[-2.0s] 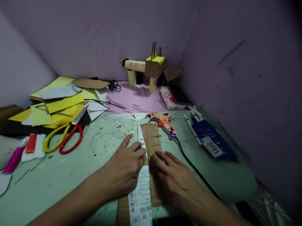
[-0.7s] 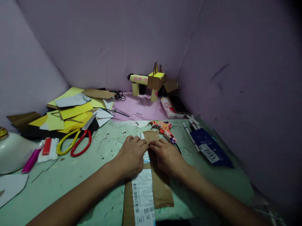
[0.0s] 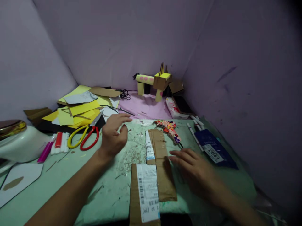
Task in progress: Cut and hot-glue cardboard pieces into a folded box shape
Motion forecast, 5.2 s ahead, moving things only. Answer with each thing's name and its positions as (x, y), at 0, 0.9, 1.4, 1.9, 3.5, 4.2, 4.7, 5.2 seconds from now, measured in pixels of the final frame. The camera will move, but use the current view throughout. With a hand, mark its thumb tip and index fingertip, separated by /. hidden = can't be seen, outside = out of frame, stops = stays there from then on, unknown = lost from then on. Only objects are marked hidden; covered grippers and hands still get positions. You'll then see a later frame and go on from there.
joined cardboard panel with shipping labels: (152, 169) (152, 169) (152, 169) (152, 169) (152, 169) (152, 169) (152, 169) (156, 163)
left hand: (125, 126)/(133, 123) (114, 96)/(114, 91) (98, 93)/(96, 86) (135, 138)/(136, 136) unknown
right hand: (185, 167)/(168, 159) (99, 174)/(104, 170) (125, 153)/(124, 152) (130, 141)/(138, 142) (144, 132)/(143, 129) (168, 177)/(155, 168) (171, 158)/(170, 147) (163, 151)/(165, 152)

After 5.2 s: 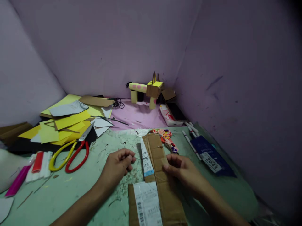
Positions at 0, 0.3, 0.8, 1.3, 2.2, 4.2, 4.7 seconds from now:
joined cardboard panel with shipping labels: (154, 183) (170, 168) (142, 94) (127, 156) (119, 148) (120, 142) (122, 149)
long brown cardboard strip: (97, 101) (97, 101) (97, 101) (97, 101) (97, 101) (94, 94) (139, 109)
left hand: (136, 156)/(136, 156) (135, 152)/(134, 158) (84, 128)/(83, 132) (120, 146)/(120, 147) (120, 143)/(120, 140) (122, 148)/(122, 147) (120, 145)/(122, 143)
right hand: (161, 166)/(163, 166) (180, 152)/(177, 150) (145, 110)/(149, 108) (139, 149)/(137, 155) (142, 142)/(147, 152) (103, 93)/(106, 93) (146, 118)/(148, 121)

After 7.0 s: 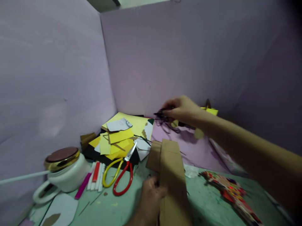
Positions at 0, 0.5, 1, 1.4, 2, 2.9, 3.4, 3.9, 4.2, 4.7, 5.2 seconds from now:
joined cardboard panel with shipping labels: (155, 158) (150, 152) (164, 157) (161, 155) (165, 155) (170, 157) (170, 157) (170, 157) (198, 171) (189, 198) (196, 195)
long brown cardboard strip: (173, 182) (169, 183) (184, 188) (181, 182) (189, 188) (189, 191) (191, 196) (192, 197) (187, 195) (168, 184) (182, 191)
tangled black cord: (165, 121) (104, 139) stops
left hand: (171, 186)/(171, 182) (167, 176)/(166, 175) (185, 189)/(180, 185) (179, 182)/(176, 180) (187, 189)/(179, 180) (178, 190)/(170, 188) (183, 191)/(172, 187) (183, 191)/(171, 183) (180, 189)/(169, 186) (163, 177)/(154, 169) (174, 185)/(167, 180)
right hand: (163, 114)/(162, 114) (165, 137)/(164, 127) (193, 184)/(185, 189) (195, 191)/(190, 192) (206, 191)/(194, 180) (204, 189)/(194, 179) (204, 189)/(193, 179) (205, 190)/(194, 181) (203, 190)/(192, 176) (201, 189)/(193, 177) (198, 189)/(192, 177)

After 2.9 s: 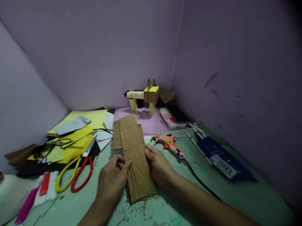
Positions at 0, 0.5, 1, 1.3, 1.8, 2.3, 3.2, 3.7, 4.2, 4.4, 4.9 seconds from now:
joined cardboard panel with shipping labels: (118, 138) (117, 137) (116, 138) (141, 140) (137, 162) (144, 157) (119, 141) (120, 140) (121, 136) (119, 136) (120, 142)
long brown cardboard strip: (135, 157) (135, 159) (135, 160) (134, 160) (117, 160) (130, 159) (136, 162) (136, 163) (138, 157) (136, 158) (139, 165)
left hand: (130, 160)/(125, 163) (130, 159)/(124, 161) (129, 159)/(123, 158) (126, 159)/(120, 161) (110, 156)/(104, 154) (122, 158)/(118, 157) (126, 158)/(126, 159) (127, 159)/(126, 160) (135, 160)/(132, 167) (137, 163)/(135, 161) (136, 163)/(131, 177)
right hand: (141, 150)/(137, 147) (140, 150)/(136, 147) (140, 150)/(136, 148) (140, 151)/(135, 145) (142, 151)/(137, 145) (142, 152)/(137, 146) (139, 155)/(136, 149) (139, 155)/(136, 150) (142, 153)/(138, 147) (141, 153)/(137, 148) (140, 157)/(140, 157)

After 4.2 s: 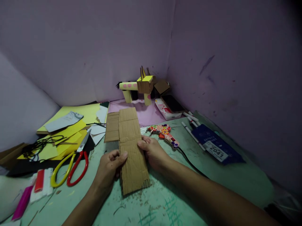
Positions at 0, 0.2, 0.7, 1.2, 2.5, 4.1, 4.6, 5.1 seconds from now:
joined cardboard panel with shipping labels: (113, 129) (111, 129) (114, 135) (129, 159) stops
long brown cardboard strip: (132, 149) (130, 150) (133, 156) (132, 162) (133, 160) (146, 152) (141, 158) (147, 170)
left hand: (129, 152)/(126, 158) (131, 155)/(129, 153) (130, 155)/(126, 168) (127, 189)/(132, 165) (131, 198)/(133, 186) (127, 157)/(128, 154) (139, 177)/(143, 157) (139, 189)/(150, 180)
right hand: (135, 144)/(132, 138) (134, 145)/(131, 140) (134, 148)/(134, 149) (148, 208)/(135, 166) (151, 193)/(139, 172) (163, 195)/(152, 195) unknown

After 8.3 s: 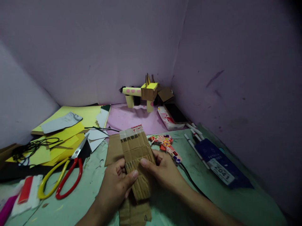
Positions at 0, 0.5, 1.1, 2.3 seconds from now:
long brown cardboard strip: (138, 162) (142, 177) (142, 182) (148, 192)
left hand: (141, 170)/(140, 163) (140, 169)/(140, 163) (140, 174)/(140, 165) (141, 179)/(147, 177)
right hand: (139, 162)/(139, 159) (144, 168)/(140, 165) (142, 174)/(140, 166) (146, 183)/(134, 176)

